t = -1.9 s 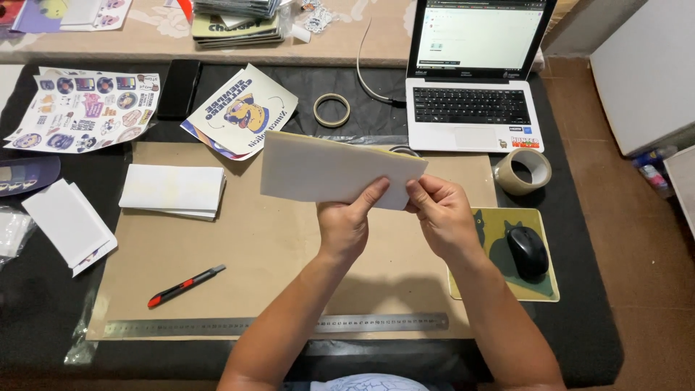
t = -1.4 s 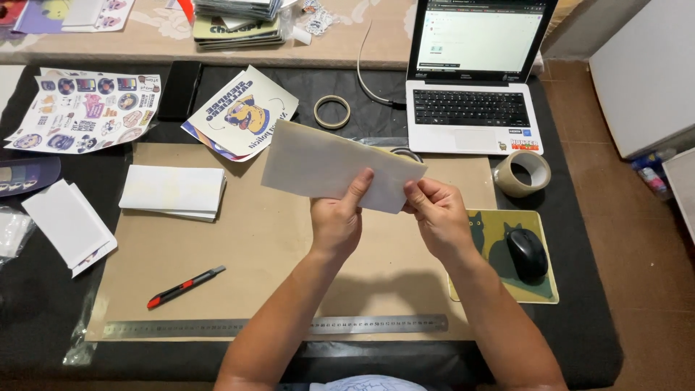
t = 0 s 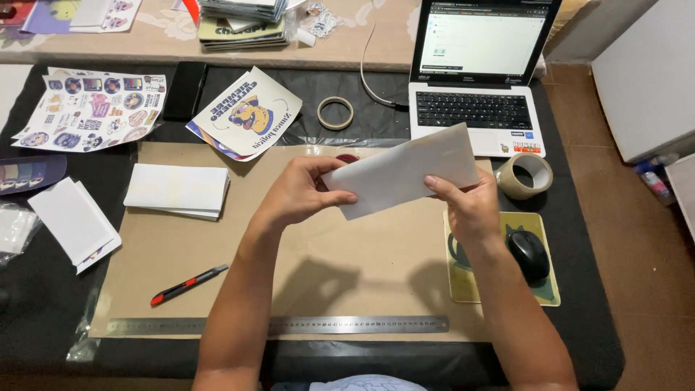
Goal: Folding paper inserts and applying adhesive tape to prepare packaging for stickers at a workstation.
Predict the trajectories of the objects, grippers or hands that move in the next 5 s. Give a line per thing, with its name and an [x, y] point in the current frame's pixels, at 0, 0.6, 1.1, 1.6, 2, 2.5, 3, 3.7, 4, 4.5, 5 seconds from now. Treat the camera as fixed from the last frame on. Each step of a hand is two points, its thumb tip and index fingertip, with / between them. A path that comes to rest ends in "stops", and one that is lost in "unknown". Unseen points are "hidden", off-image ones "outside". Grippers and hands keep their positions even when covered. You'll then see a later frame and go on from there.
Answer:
folded white paper packet with yellow edge: [402, 172] [398, 179] [386, 186] [383, 198] [370, 176] [343, 181] [355, 185] [276, 174] [322, 218] [344, 230] [347, 223]
masking tape roll with red core: [346, 166] [346, 166] [346, 166] [346, 166] [346, 166] [346, 166] [346, 166] [346, 166] [342, 176] [332, 158] [333, 172]
left hand: [358, 201]/[359, 172] [357, 186]/[353, 166] [353, 186]/[346, 162] [361, 194]/[356, 180] [344, 181]/[327, 144] [361, 186]/[352, 166] [374, 194]/[371, 185] [298, 171]/[294, 174] [310, 224]/[313, 227] [318, 224]/[339, 225] [330, 214]/[341, 216]
right hand: [426, 179]/[434, 168] [427, 191]/[428, 182] [422, 185]/[421, 185] [411, 196]/[409, 191] [414, 181]/[411, 179] [377, 195]/[384, 188] [366, 177]/[378, 173] [384, 175]/[384, 158] [369, 176]/[355, 166] [359, 161]/[351, 163] [392, 176]/[383, 161]

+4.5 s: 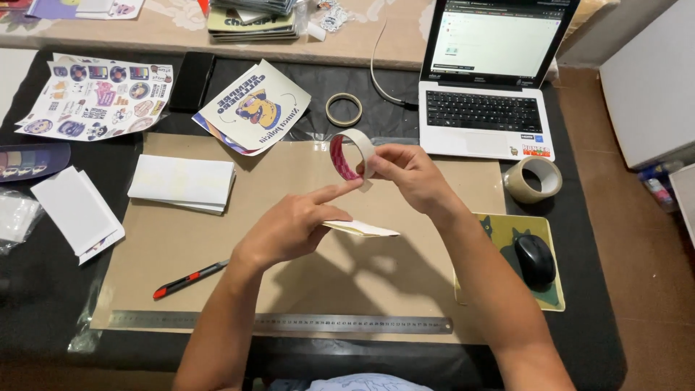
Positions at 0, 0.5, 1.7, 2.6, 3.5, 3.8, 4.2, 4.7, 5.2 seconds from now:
folded white paper packet with yellow edge: [353, 228] [357, 222] hidden [346, 220] [366, 189] [367, 188] [364, 193] [360, 226] [359, 235]
masking tape roll with red core: [352, 155] [356, 169] hidden [332, 171] hidden hidden hidden [362, 161] [362, 161]
short strip of masking tape: hidden hidden hidden [505, 294] [412, 194] [415, 191] [414, 193] [421, 231] [415, 247]
left hand: [327, 221]/[348, 223] [340, 212]/[352, 214] unknown
right hand: [370, 159]/[362, 160] [407, 175]/[398, 160] outside [543, 315]/[570, 301] [399, 197]/[428, 182] [399, 192]/[429, 180] [398, 196]/[427, 180] [402, 247]/[426, 203] [416, 257]/[448, 215]

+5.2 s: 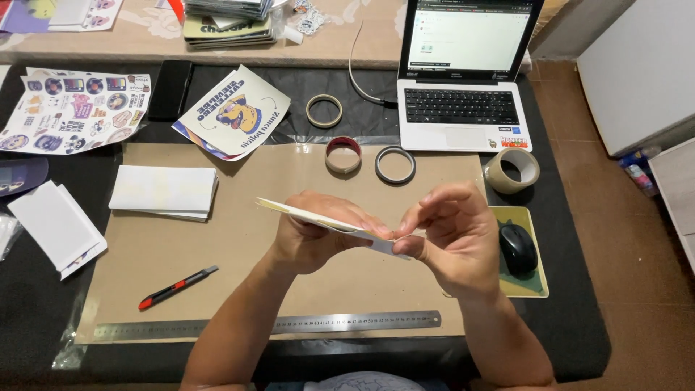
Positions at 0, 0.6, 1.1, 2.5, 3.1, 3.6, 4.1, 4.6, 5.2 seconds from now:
folded white paper packet with yellow edge: [339, 227] [344, 222] [351, 213] [372, 188] [382, 191] [375, 195] [367, 178] [382, 170] [268, 186]
left hand: [373, 242]/[372, 237] [368, 226]/[369, 216] [383, 224]/[380, 211] [383, 201]/[363, 184] [368, 207]/[358, 208] [345, 213]/[350, 201] [306, 209]/[299, 164] [306, 208]/[312, 190] [220, 191]/[212, 182]
right hand: [397, 246]/[426, 203] [393, 231]/[398, 222] [393, 223]/[387, 216] [381, 203]/[386, 183] [414, 167]/[414, 162] [439, 163]/[430, 155] [450, 170]/[441, 162] [450, 165]/[445, 156] [338, 214]/[338, 198]

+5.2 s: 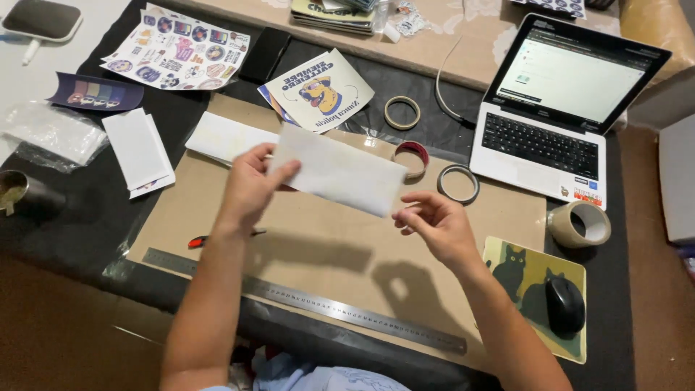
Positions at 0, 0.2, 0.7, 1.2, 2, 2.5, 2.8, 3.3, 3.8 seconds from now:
folded white paper packet with yellow edge: [339, 171] [246, 136] [237, 142] stops
loose stack of white sticker sheets: [139, 152] [139, 152] [139, 152] [144, 151] [334, 168] [382, 180] [387, 178] [409, 185] [418, 183]
left hand: [301, 163]/[293, 151] [215, 131]/[207, 124] [185, 126]/[150, 120] [151, 144]/[105, 147] [325, 160]/[315, 144] [361, 171]/[357, 159] [374, 181]/[366, 161] [388, 189]/[395, 175] [384, 178]/[391, 171]
right hand: [402, 216]/[405, 201] [377, 236]/[377, 220] [369, 248]/[369, 241] [370, 248]/[370, 240] [374, 222]/[376, 191] [421, 204]/[422, 181] [426, 207]/[422, 190] [432, 201]/[434, 197] [454, 191]/[446, 194]

